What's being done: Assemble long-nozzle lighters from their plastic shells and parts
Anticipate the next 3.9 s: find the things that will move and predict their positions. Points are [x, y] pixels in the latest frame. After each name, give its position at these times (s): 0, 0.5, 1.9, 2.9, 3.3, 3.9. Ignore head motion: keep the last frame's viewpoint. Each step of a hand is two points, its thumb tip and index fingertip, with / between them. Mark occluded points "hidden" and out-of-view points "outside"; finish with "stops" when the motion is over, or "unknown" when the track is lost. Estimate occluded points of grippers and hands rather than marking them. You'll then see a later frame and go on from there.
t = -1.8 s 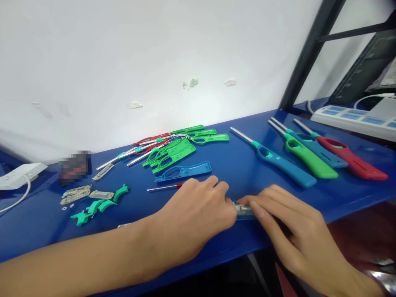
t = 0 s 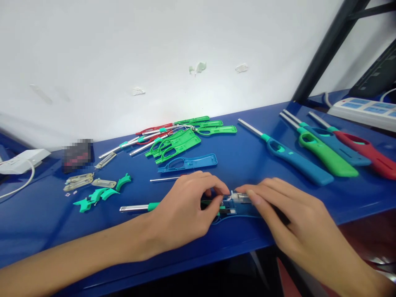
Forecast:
left hand: [221, 196]/[230, 198] [219, 197]/[231, 192] [221, 195]/[230, 196] [217, 196]/[222, 203] [216, 197]/[220, 205] [214, 199]/[220, 206]

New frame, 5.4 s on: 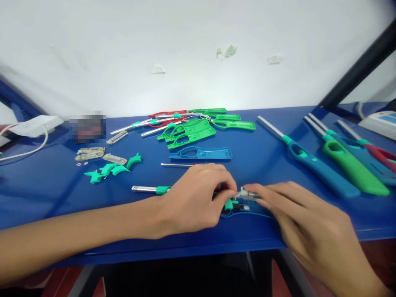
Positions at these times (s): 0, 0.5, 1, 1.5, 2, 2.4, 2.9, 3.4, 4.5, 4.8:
left hand: [229, 191]/[233, 200] [232, 191]/[236, 199] [232, 190]/[235, 198] [232, 191]/[235, 199] [232, 190]/[235, 199] [232, 190]/[235, 199] [234, 191]/[238, 197] [234, 191]/[237, 199] [232, 197]/[247, 193] [231, 198]/[247, 194]
right hand: [269, 201]/[247, 192] [270, 200]/[251, 192] [269, 201]/[250, 192] [269, 202]/[248, 193] [269, 202]/[248, 192] [267, 200]/[247, 192] [270, 199]/[250, 192] [266, 201]/[248, 193] [268, 203]/[256, 201] [268, 203]/[253, 198]

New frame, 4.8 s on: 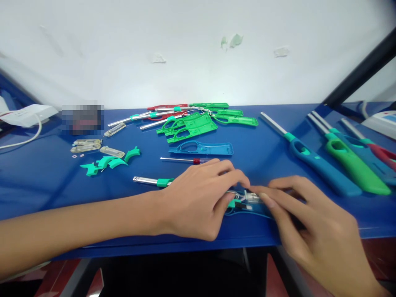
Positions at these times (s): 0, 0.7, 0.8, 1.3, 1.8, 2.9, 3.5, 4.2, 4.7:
left hand: [232, 194]/[248, 190] [235, 195]/[235, 194] [236, 196]/[236, 196] [232, 195]/[236, 197] [226, 196]/[235, 200] [237, 201]/[239, 197] [236, 213]/[237, 189] [237, 213]/[239, 190] [231, 207]/[243, 199]
right hand: [269, 200]/[254, 194] [269, 202]/[255, 196] [268, 202]/[254, 194] [263, 208]/[253, 200] [266, 211]/[251, 197] [267, 218]/[250, 195] stops

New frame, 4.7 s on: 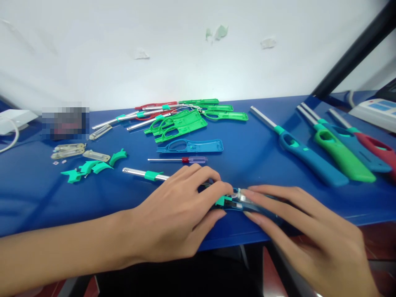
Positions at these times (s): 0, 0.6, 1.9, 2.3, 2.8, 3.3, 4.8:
left hand: [220, 206]/[231, 197] [221, 206]/[239, 202] [218, 203]/[234, 204] [218, 204]/[237, 205] [222, 203]/[238, 199] [223, 204]/[239, 197] [211, 197]/[220, 177]

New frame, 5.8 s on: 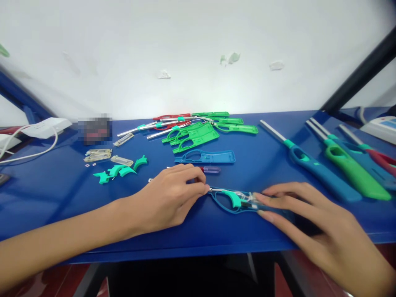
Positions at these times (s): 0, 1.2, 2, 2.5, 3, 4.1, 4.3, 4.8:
blue lighter shell cover: [206, 158] [202, 158] [255, 184] [250, 199] [250, 201] stops
left hand: [202, 190]/[207, 197] [179, 162]/[184, 157] [204, 177]/[215, 170] [208, 189]/[215, 185] [208, 193]/[216, 187] [207, 193]/[215, 191] [207, 193]/[214, 191] [203, 189]/[211, 187]
right hand: [269, 214]/[256, 202] [223, 161]/[214, 156] [273, 194]/[261, 174] [265, 212]/[257, 189] [264, 213]/[256, 190] [267, 211]/[254, 191] [266, 210]/[252, 190] [264, 217]/[252, 189]

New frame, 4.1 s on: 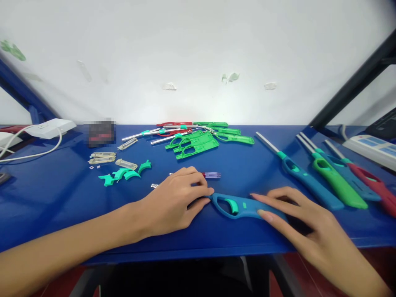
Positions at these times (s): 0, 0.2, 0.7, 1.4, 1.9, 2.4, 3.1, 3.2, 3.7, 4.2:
blue long-nozzle lighter body with inner parts: [233, 208] [233, 208] [233, 205] [228, 204] [232, 200] [233, 201] [233, 208] [235, 212] [231, 211] [239, 196]
blue lighter shell cover: [247, 207] [247, 207] [247, 206] [246, 206] [249, 203] [250, 203] [249, 211] [251, 214] [245, 214] [251, 200]
left hand: [210, 198]/[216, 196] [210, 197]/[215, 196] [206, 193]/[212, 193] [211, 196]/[211, 198] [206, 188]/[218, 184] [214, 197]/[221, 188] [218, 205]/[223, 196] [218, 205]/[223, 200] [219, 211]/[228, 182] [196, 181]/[203, 176]
right hand: [263, 216]/[252, 198] [263, 215]/[251, 196] [261, 222]/[250, 196] [265, 216]/[256, 210] [262, 214]/[257, 194] [262, 212]/[257, 199] [255, 222]/[250, 205] [251, 225]/[244, 205] [253, 221]/[244, 206] [261, 211]/[254, 203]

